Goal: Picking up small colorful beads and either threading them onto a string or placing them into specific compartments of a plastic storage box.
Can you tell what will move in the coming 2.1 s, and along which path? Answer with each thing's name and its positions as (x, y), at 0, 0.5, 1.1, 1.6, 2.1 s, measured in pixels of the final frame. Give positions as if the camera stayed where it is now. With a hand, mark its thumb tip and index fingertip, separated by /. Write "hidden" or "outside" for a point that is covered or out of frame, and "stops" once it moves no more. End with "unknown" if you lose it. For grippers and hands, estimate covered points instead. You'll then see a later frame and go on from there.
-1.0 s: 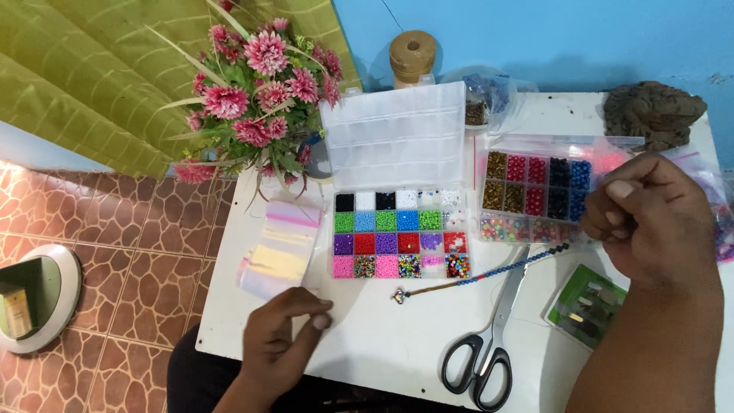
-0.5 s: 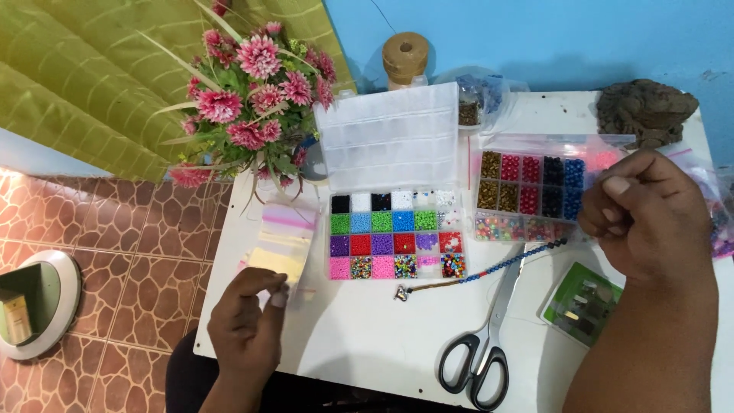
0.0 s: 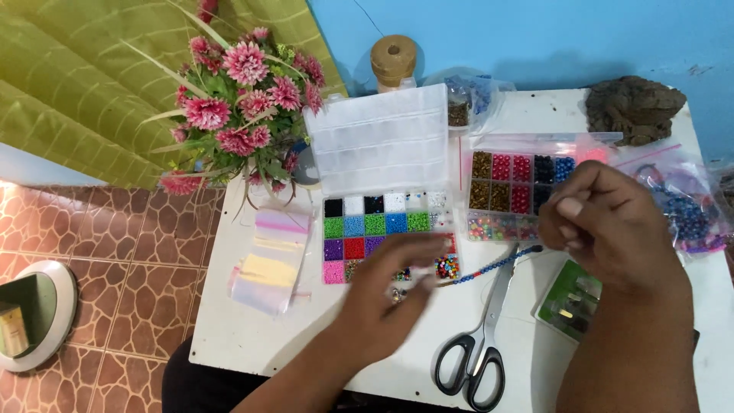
beaded bracelet string with metal clasp: (468, 278) (486, 276) (422, 287) (481, 279) (481, 279)
left hand: (432, 276)/(444, 247) (496, 284)/(500, 281) (384, 321)/(392, 297) (430, 283)/(441, 277) (518, 196)/(538, 181)
right hand: (562, 203)/(566, 210) (596, 184)/(600, 189) (574, 191)/(568, 191) (592, 195)/(594, 200) (622, 198)/(625, 206)

